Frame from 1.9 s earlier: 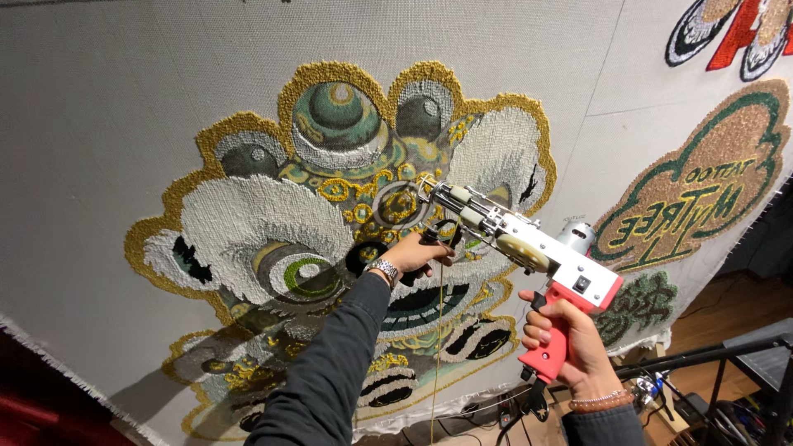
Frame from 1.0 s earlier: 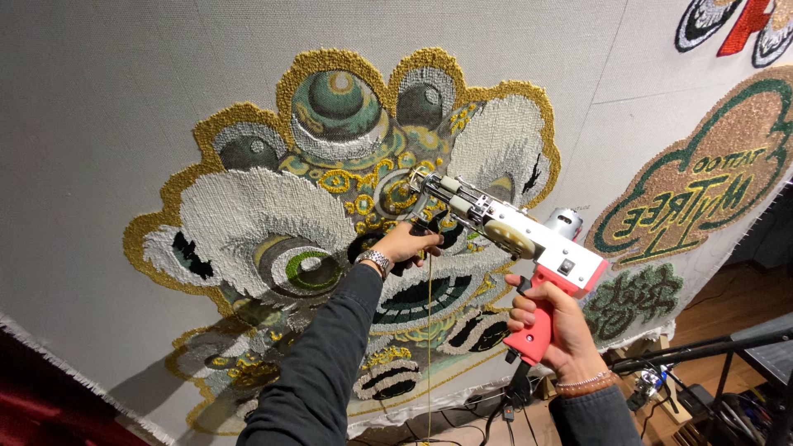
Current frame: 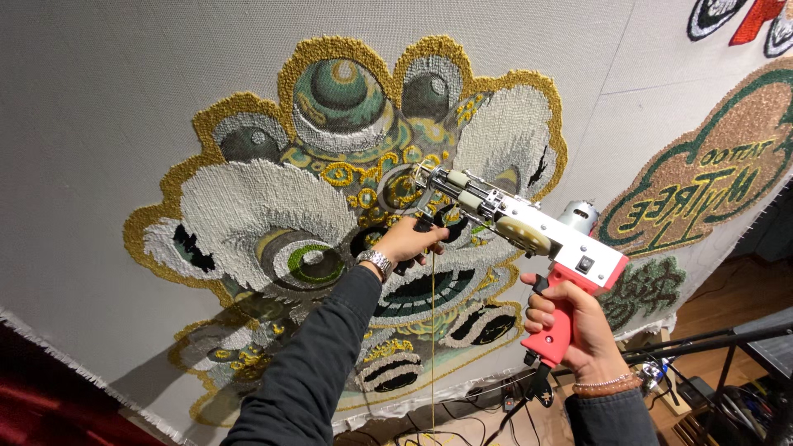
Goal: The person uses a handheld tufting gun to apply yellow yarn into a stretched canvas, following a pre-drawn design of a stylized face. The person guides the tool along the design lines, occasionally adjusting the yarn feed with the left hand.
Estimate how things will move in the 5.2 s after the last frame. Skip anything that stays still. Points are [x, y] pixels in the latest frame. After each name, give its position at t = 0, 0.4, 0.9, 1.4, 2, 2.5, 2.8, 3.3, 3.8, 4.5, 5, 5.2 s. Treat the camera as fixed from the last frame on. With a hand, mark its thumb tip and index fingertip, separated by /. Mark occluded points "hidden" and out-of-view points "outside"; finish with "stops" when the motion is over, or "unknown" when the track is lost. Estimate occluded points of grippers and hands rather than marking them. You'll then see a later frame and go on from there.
red and silver tufting gun: [535, 227] [532, 223] [529, 219] [543, 228] [542, 224] [527, 208] [511, 201] stops
left hand: [445, 234]/[440, 237] [441, 229]/[436, 232] [437, 225]/[434, 230] [443, 237]/[439, 238] [441, 234]/[440, 235] [434, 217]/[432, 221] [423, 208]/[420, 213] [416, 206]/[408, 211] [408, 193]/[395, 186] [408, 195]/[398, 188] [409, 189]/[397, 181] [408, 187]/[398, 182]
right hand: [548, 291]/[524, 280] [541, 284]/[516, 272] [530, 281]/[509, 268] [552, 292]/[527, 280] [549, 287]/[526, 273] [529, 265]/[510, 253] [505, 250]/[490, 241] [496, 246]/[484, 238] [494, 248]/[487, 244] stops

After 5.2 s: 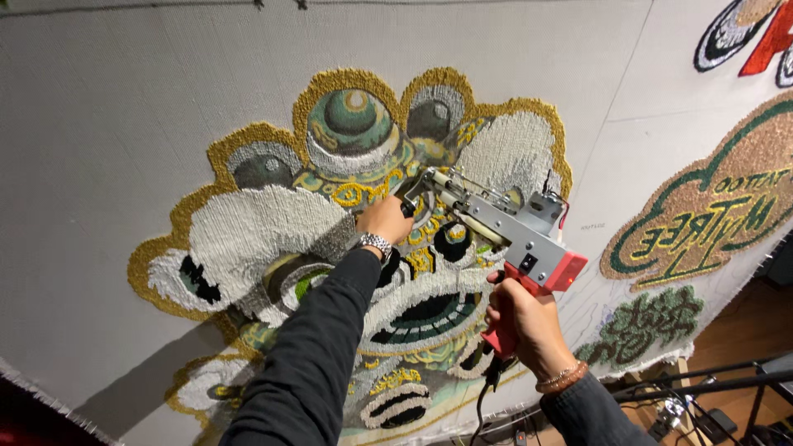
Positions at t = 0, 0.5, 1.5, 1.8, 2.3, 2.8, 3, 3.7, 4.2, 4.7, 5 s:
red and silver tufting gun: [512, 233] [506, 233] [495, 234] [498, 236] [498, 228] [498, 217] [500, 218] [515, 222] [548, 214] [589, 243] [570, 252]
left hand: [410, 221]/[400, 215] [415, 218]/[405, 219] [413, 212]/[404, 216] [411, 216]/[405, 214] [411, 215]/[408, 213] [416, 211]/[408, 217] [417, 212]/[408, 216] [423, 219]/[413, 222] [465, 233]/[473, 239] [478, 252]/[481, 253] [468, 261]/[476, 260]
right hand: [500, 285]/[493, 281] [505, 286]/[506, 284] [518, 280]/[531, 274] [521, 281]/[527, 261] [538, 277]/[538, 242] [551, 236]/[541, 209] [555, 240]/[541, 207] [567, 213]/[546, 194] [605, 241]/[579, 191] [618, 302]/[606, 275] [602, 316]/[579, 295]

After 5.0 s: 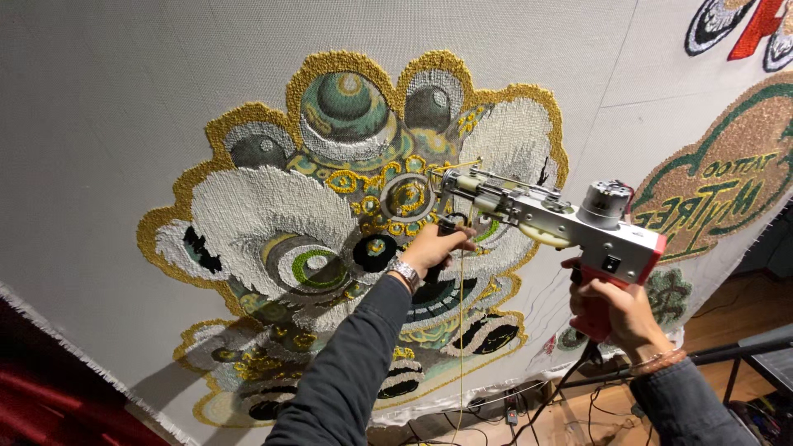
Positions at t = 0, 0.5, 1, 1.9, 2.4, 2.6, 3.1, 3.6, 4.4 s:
red and silver tufting gun: [561, 227] [547, 225] [543, 220] [500, 207] [504, 217] [506, 215] [495, 220] [489, 221] [484, 221]
left hand: [464, 236]/[472, 236] [449, 235]/[451, 236] [443, 236]/[441, 240] [412, 210]/[391, 206] [414, 204]/[397, 203] [418, 202]/[403, 203] [420, 197]/[406, 203] [423, 194]/[410, 202] [421, 194]/[410, 194]
right hand: [588, 287]/[568, 267] [565, 286]/[544, 268] [561, 277]/[547, 270] [485, 251]/[475, 246] [488, 259]/[479, 259] [489, 261]/[480, 259] [489, 270]/[491, 269] [493, 268]/[502, 248] [508, 269]/[510, 243]

